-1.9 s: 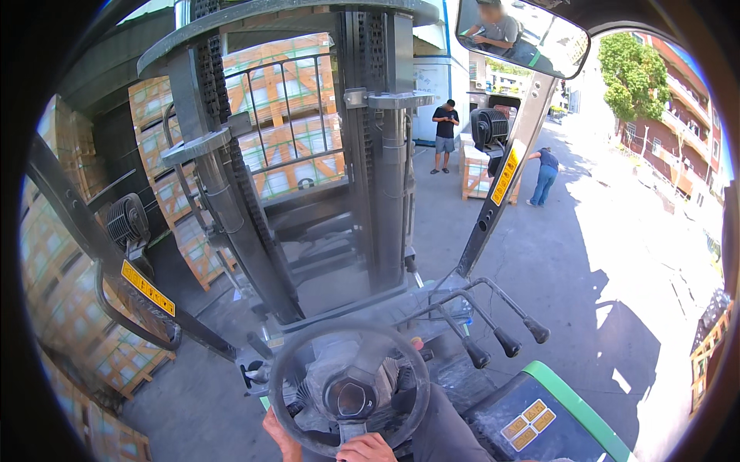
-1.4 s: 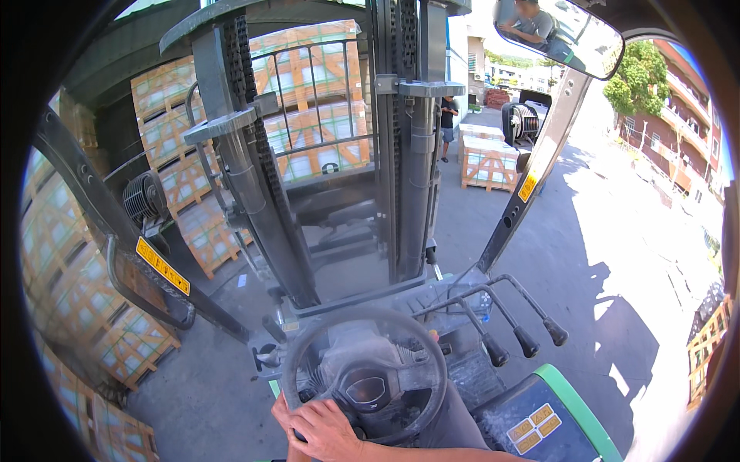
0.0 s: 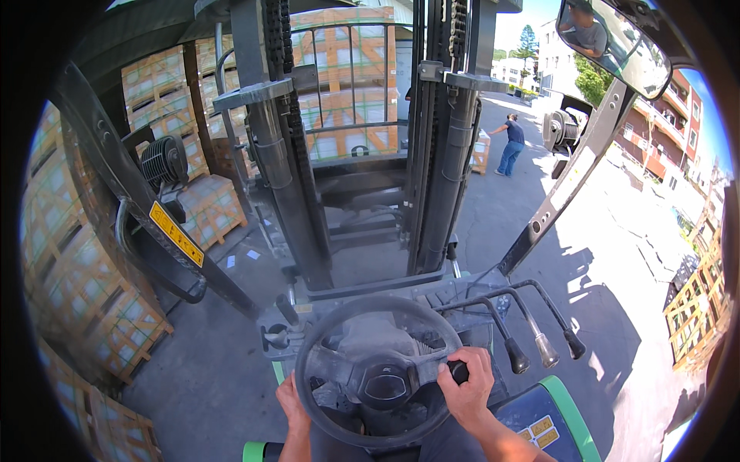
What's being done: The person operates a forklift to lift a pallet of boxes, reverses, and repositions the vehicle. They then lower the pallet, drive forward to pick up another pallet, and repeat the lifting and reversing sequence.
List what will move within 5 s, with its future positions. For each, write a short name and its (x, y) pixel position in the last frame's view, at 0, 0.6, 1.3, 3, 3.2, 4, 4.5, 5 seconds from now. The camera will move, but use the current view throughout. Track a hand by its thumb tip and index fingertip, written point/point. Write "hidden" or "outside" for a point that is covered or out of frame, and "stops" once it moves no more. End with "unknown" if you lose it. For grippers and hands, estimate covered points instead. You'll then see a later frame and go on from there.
black-handled lift lever: (516, 355) (516, 355) (516, 355) (514, 311) stops
stack of two wooden pallet crates: (342, 90) (336, 89) (332, 89) (346, 123) (342, 128) (341, 148) (341, 158) (340, 165)
left hand: (294, 371)/(304, 384) (288, 356)/(295, 371) (286, 341)/(288, 354) stops
right hand: (443, 366)/(453, 360) (434, 388)/(444, 382) (470, 374)/(480, 364) (508, 298)/(508, 297) (508, 300)/(507, 298) (506, 303)/(506, 300) (508, 301)/(507, 301) (507, 308)/(508, 305)

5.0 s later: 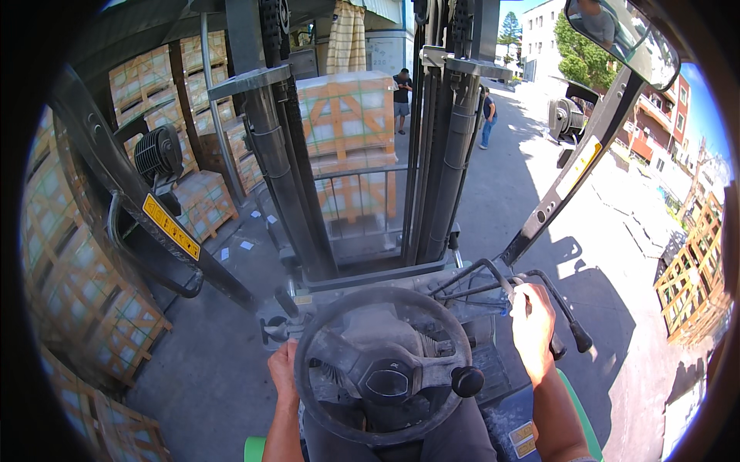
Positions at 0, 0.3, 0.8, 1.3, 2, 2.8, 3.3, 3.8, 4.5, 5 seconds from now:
black steering wheel with knob: (384, 367) (384, 367) (384, 368) (382, 367) (385, 365) (382, 361) (365, 358) (346, 349) (319, 337) (322, 331)
black-handled lift lever: (523, 301) (524, 305) (512, 346) stops
stack of two wooden pallet crates: (348, 150) (348, 154) (348, 151) (351, 150) (350, 151) (337, 151) (309, 161) (306, 157) (302, 155) (229, 182)
green and black forklift: (378, 280) (378, 280) (378, 280) (378, 277) (379, 278) (365, 283) (359, 277) (346, 271) (336, 266) (319, 264)
left hand: (291, 339)/(294, 353) (292, 340)/(294, 354) (292, 339)/(295, 353) (291, 339)/(289, 351) (293, 340)/(294, 351) (294, 336)/(297, 348) (282, 327)/(285, 339) (271, 315)/(274, 326) (264, 299)/(267, 310) (265, 292)/(273, 303)
right hand: (520, 295)/(520, 292) (519, 299)/(520, 294) (435, 385)/(441, 373) (290, 419)/(298, 419) (284, 357)/(291, 355) (293, 322)/(298, 320) (405, 390)/(410, 391) (305, 414)/(308, 413) (297, 267)/(302, 269) (314, 375)/(318, 377)

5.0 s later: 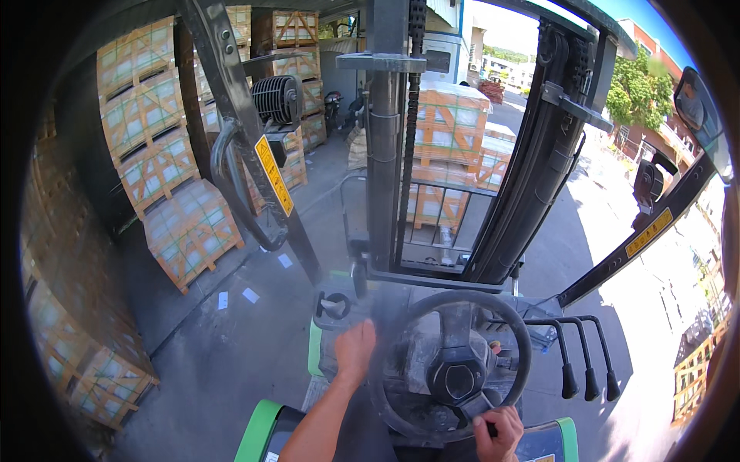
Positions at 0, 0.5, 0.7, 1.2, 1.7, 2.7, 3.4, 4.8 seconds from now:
black steering wheel with knob: (451, 368) (432, 351) (428, 345) (418, 327) (414, 316) (406, 296) stops
black-handled lift lever: (569, 381) (569, 381) (569, 381) (569, 381) (569, 381) (541, 347) (537, 340) (515, 326)
black-handled tilt lever: (591, 385) (591, 385) (591, 385) (591, 385) (591, 385) (591, 385) (591, 385) (578, 326)
stack of two wooden pallet crates: (446, 158) (406, 160) (427, 156) (435, 150) (433, 145) (440, 145) (440, 146) (444, 154)
green and black forklift: (439, 289) (412, 281) (424, 274) (427, 263) (425, 256) (427, 245) stops
left hand: (367, 321)/(370, 335) (372, 306)/(375, 318) (366, 302)/(368, 314) (356, 286)/(357, 299) (355, 278)/(356, 291) (345, 277)/(345, 293) (341, 278)/(341, 293) (337, 278)/(336, 294)
right hand: (475, 421)/(483, 422) (375, 309)/(381, 309) (368, 399)/(376, 400) (391, 391)/(397, 391) (460, 347)/(464, 348) (526, 309)/(532, 303) (523, 308)/(530, 303) (561, 290)/(565, 294)

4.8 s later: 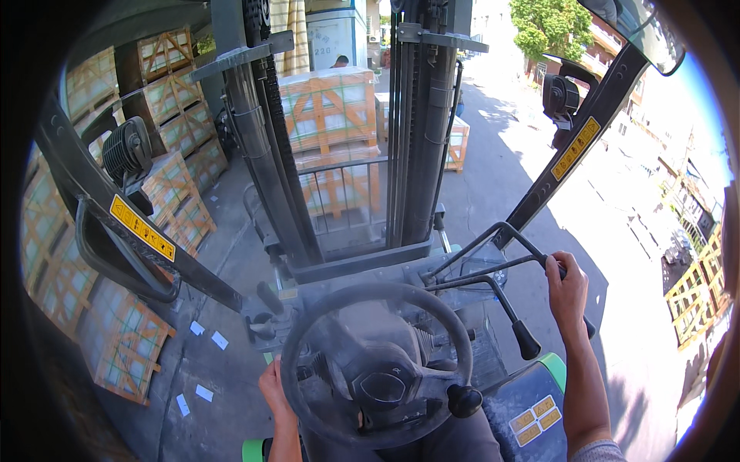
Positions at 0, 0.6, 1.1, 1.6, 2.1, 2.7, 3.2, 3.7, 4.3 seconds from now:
black steering wheel with knob: (377, 370) (377, 370) (377, 370) (377, 370) (378, 373) (389, 369) (410, 365) (454, 366) (492, 362)
black-handled tilt lever: (556, 269) (554, 268) (546, 274) (581, 303) stops
green and black forklift: (363, 274) (363, 274) (363, 274) (363, 274) (338, 287) (352, 281) (368, 273) (387, 274) (420, 277)
left hand: (277, 356)/(286, 372) (275, 354)/(287, 370) (278, 361)/(288, 372) (276, 370)/(291, 373) (296, 363)/(307, 370) (312, 380)/(305, 377) (306, 375)/(315, 376) (324, 384)/(339, 398) (359, 397)/(378, 410)
right hand: (551, 259)/(554, 259) (549, 257)/(552, 258) (548, 263)/(550, 261) (539, 347)/(549, 332) (431, 417)/(436, 415) (292, 425)/(296, 419) (298, 377)/(306, 374) (417, 288)/(424, 287) (548, 318)/(554, 317)

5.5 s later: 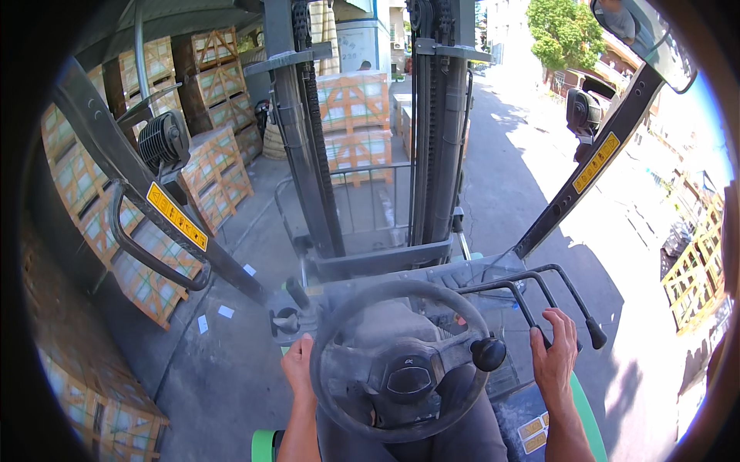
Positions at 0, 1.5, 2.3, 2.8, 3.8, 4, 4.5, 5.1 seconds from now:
black steering wheel with knob: (402, 365) (402, 365) (402, 365) (402, 365) (387, 351) (401, 344) (369, 356) (376, 353)
black-handled lift lever: (541, 340) (521, 380) (525, 378) (527, 374) (525, 350) stops
green and black forklift: (385, 274) (375, 270) (375, 270) (375, 270) (375, 270) (375, 270) (423, 290) (418, 288)
left hand: (306, 335)/(306, 353) (294, 329)/(299, 347) (295, 330)/(300, 348) (296, 330)/(301, 350) (277, 331)/(290, 349) (277, 323)/(290, 344) (276, 318)/(292, 337) (282, 317)/(299, 335)
right hand: (536, 334)/(545, 318) (517, 378)/(521, 367) (523, 373)/(525, 362) (525, 370)/(527, 359) (437, 360)/(454, 328) (398, 315)/(406, 294) (317, 315)/(315, 304) (325, 318)/(324, 301)

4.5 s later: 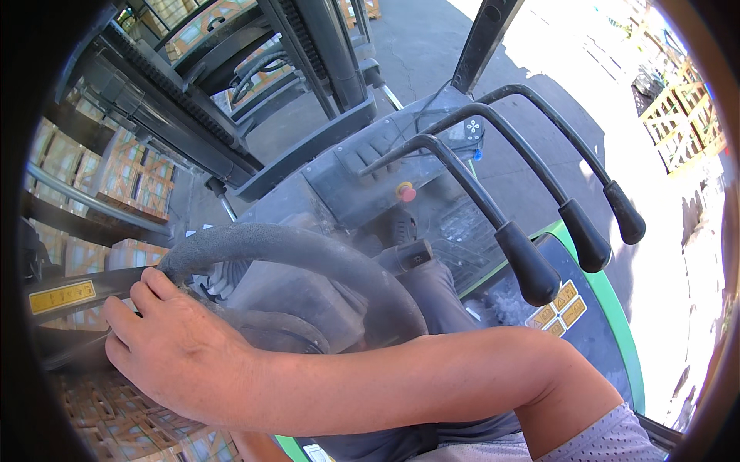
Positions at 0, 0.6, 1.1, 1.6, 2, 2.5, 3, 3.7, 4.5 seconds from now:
black steering wheel with knob: (275, 335) (276, 332) (252, 352) (286, 348) (259, 337) (272, 322) (268, 357) (271, 338) (271, 338)
black-handled tilt lever: (585, 236) (585, 236) (585, 236) (585, 236) (585, 236) (585, 236) (585, 236) (563, 263) (537, 238)
green and black forklift: (330, 185) (322, 184) (231, 226) (222, 280) (216, 279) (215, 281) (205, 293) (264, 226) (272, 206)
left hand: (165, 334)/(196, 341) (166, 332)/(197, 338) (242, 371)/(251, 371) (320, 430)/(303, 429) (317, 426)/(301, 425) (317, 426)/(298, 426) (315, 426)/(299, 425) (297, 424)/(284, 423) (211, 363)/(214, 358)
right hand: (144, 355)/(135, 340) (153, 354)/(139, 332) (185, 340)/(152, 320) (163, 295)/(168, 267) (227, 353)/(221, 330) (263, 371)/(255, 350) (228, 385)/(220, 379) (567, 274)/(563, 251) (568, 252)/(546, 225)

